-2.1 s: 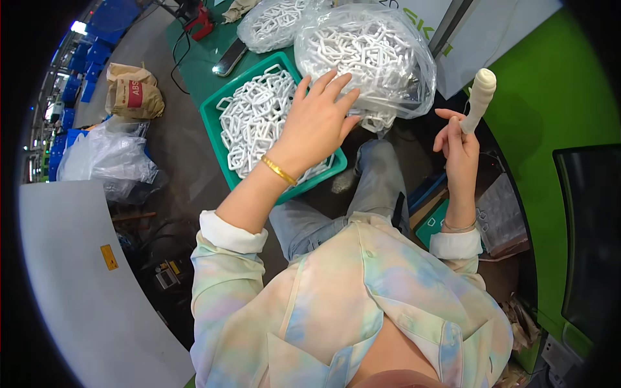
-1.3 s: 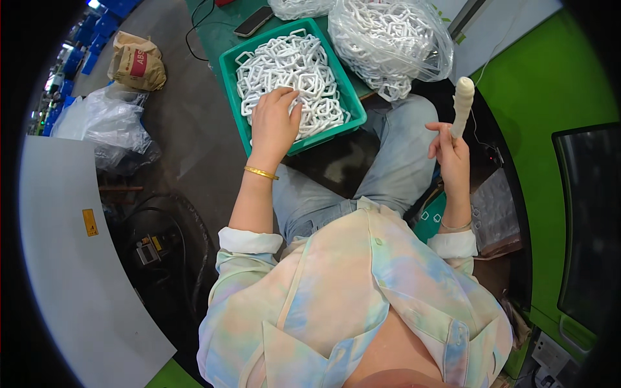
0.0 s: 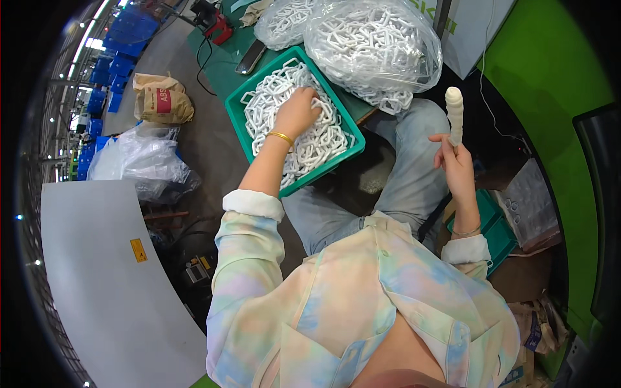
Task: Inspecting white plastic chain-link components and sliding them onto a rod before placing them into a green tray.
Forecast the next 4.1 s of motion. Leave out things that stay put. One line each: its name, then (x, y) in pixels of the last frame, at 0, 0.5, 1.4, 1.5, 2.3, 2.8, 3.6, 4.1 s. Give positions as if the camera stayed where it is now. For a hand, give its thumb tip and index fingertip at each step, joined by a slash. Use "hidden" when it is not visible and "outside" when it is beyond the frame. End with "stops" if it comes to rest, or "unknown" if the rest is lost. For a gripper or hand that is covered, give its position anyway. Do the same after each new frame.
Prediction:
cloth-wrapped wooden stick: (456, 121) (389, 116) (318, 76) (314, 81) (328, 109) (345, 61) (314, 80) (331, 93)
bunch of white plastic links: hidden (304, 105) (325, 110) (331, 115) (313, 112) (318, 111) (320, 113) (307, 112)
left hand: (320, 108)/(318, 98) (302, 109)/(302, 98) (322, 107)/(315, 91) (319, 111)/(317, 95) (316, 102)/(325, 99) (316, 100)/(331, 91) (319, 106)/(330, 93) (304, 104)/(312, 87)
right hand: (445, 136)/(432, 139) (399, 136)/(391, 142) (330, 125)/(337, 113) (330, 127)/(334, 116) (359, 120)/(359, 118) (343, 101)/(346, 96) (334, 117)/(345, 99) (352, 117)/(354, 121)

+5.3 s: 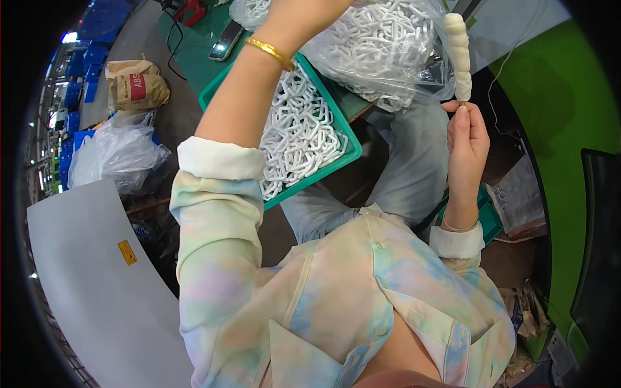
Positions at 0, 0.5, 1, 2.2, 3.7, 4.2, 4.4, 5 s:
cloth-wrapped wooden stick: (461, 63) (460, 64) (457, 69) (419, 75) (328, 126) (318, 91) (367, 66) (341, 93)
bunch of white plastic links: hidden hidden hidden hidden (312, 120) (329, 128) (330, 118) (319, 117)
left hand: outside outside (318, 29)/(340, 4) (314, 122)/(321, 117) (313, 112)/(327, 109) (335, 118)/(349, 115) (322, 111)/(338, 105) (308, 110)/(323, 99)
right hand: (462, 107)/(445, 106) (462, 108)/(445, 106) (460, 111)/(444, 111) (431, 118)/(417, 117) (367, 148)/(366, 148) (341, 140)/(347, 129) (356, 126)/(369, 109) (372, 125)/(369, 130)

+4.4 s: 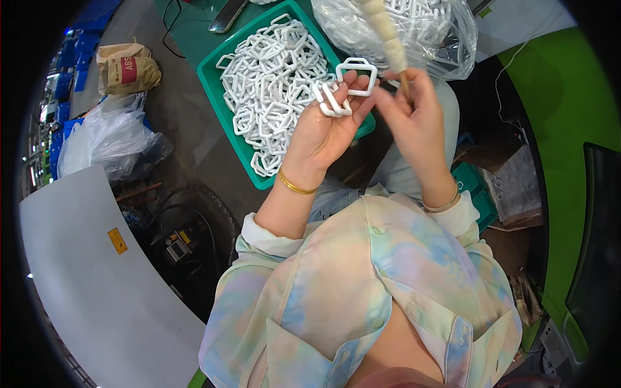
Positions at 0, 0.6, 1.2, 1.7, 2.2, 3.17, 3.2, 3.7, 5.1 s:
cloth-wrapped wooden stick: (388, 37) (358, 63) (446, 36) (479, 52) (455, 47) (328, 78) (322, 83) (351, 44) (361, 41)
bunch of white plastic links: (343, 88) (334, 86) (334, 42) hidden hidden hidden hidden hidden hidden
bunch of white plastic links: hidden hidden hidden hidden hidden (306, 75) (307, 78) (356, 87) (349, 88)
left hand: (336, 80)/(353, 76) (322, 77)/(338, 68) (326, 35)/(345, 23) outside (325, 108)/(327, 96) (310, 79)/(309, 62) (312, 78)/(313, 63) (349, 88)/(353, 73) (340, 87)/(354, 68)
right hand: (374, 96)/(387, 81) (391, 97)/(385, 102) (453, 80)/(438, 83) (482, 92)/(467, 90) (466, 90)/(449, 87) (379, 104)/(369, 106) (367, 109)/(359, 110) (359, 106)/(367, 91) (367, 97)/(375, 80)

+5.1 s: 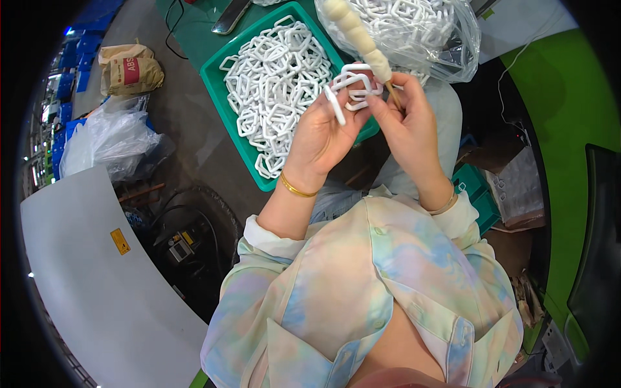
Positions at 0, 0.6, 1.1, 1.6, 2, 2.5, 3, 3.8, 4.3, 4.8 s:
cloth-wrapped wooden stick: (364, 44) (314, 98) (385, 56) (469, 52) (478, 51) (472, 32) (500, 17) (513, 47) (479, 71) (454, 80)
bunch of white plastic links: (352, 90) (337, 92) (337, 74) hidden hidden hidden hidden hidden hidden hidden
large clear bag of white links: (397, 28) (397, 28) (397, 28) (397, 28) (397, 28) (396, 14) (404, 7) (405, 22) stops
left hand: (343, 90)/(357, 70) (336, 89)/(351, 64) (335, 65)/(352, 43) outside (388, 48)/(394, 32) (407, 11)/outside (411, 7)/outside outside (311, 92)/(324, 80) (323, 86)/(331, 78)
right hand: (371, 100)/(378, 83) (351, 132)/(347, 120) (414, 94)/(403, 98) (477, 93)/(458, 90) (473, 84)/(474, 78) (450, 54)/(441, 57) (479, 43)/(473, 46) (499, 73)/(488, 64) (465, 100)/(460, 88) (445, 111)/(441, 100)

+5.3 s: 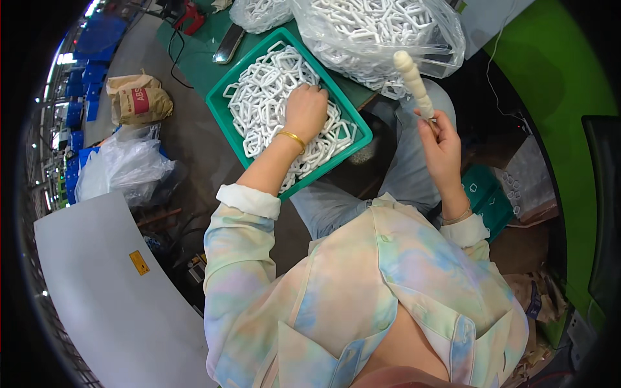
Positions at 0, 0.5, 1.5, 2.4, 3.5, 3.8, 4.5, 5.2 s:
cloth-wrapped wooden stick: (415, 88) (321, 111) (330, 81) (346, 70) (363, 62) (298, 111) (336, 105) (351, 115)
bunch of white plastic links: (315, 90) (311, 105) (334, 119) (319, 114) (325, 119) (331, 114) (318, 122) (316, 157)
left hand: (319, 104)/(322, 101) (306, 112)/(304, 97) (330, 114)/(339, 107) (323, 102)/(335, 101) (322, 109)/(343, 88) (321, 112)/(347, 91) (319, 121)/(325, 89) (312, 160)/(318, 125)
right hand: (420, 120)/(415, 110) (357, 135)/(348, 136) (370, 115)/(363, 112) (364, 114)/(362, 110) (359, 117)/(366, 104) (332, 152)/(335, 130) (371, 133)/(370, 141) (393, 151)/(389, 154)

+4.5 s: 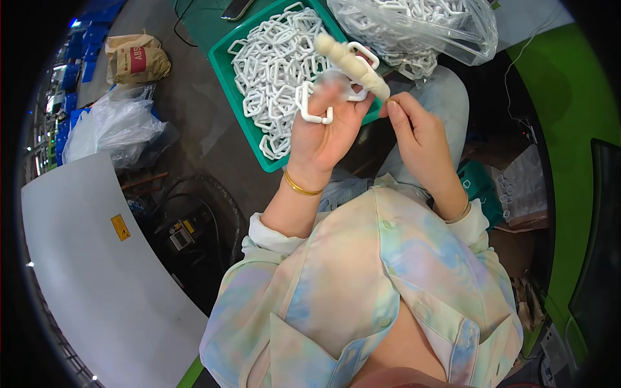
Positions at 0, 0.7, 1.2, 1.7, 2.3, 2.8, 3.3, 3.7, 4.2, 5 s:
cloth-wrapped wooden stick: (356, 71) (376, 82) (321, 137) (377, 58) (487, 62) (505, 88) (518, 111) (518, 121) (505, 106) (479, 0)
bunch of white plastic links: (335, 85) (330, 121) (312, 127) (312, 126) outside hidden hidden hidden hidden hidden
large clear bag of white links: (412, 23) (412, 23) (412, 23) (412, 23) (412, 23) (412, 23) (412, 23) (412, 23) (412, 23) outside
left hand: (337, 83)/(348, 52) (326, 124)/(336, 87) (310, 131)/(316, 94) (316, 131)/(319, 87) outside (375, 6)/outside (428, 0)/outside outside (400, 7)/outside (425, 12)/outside
right hand: (391, 106)/(386, 115) (415, 128)/(408, 131) (370, 171)/(365, 170) (417, 102)/(409, 102) (496, 105)/(480, 101) unknown

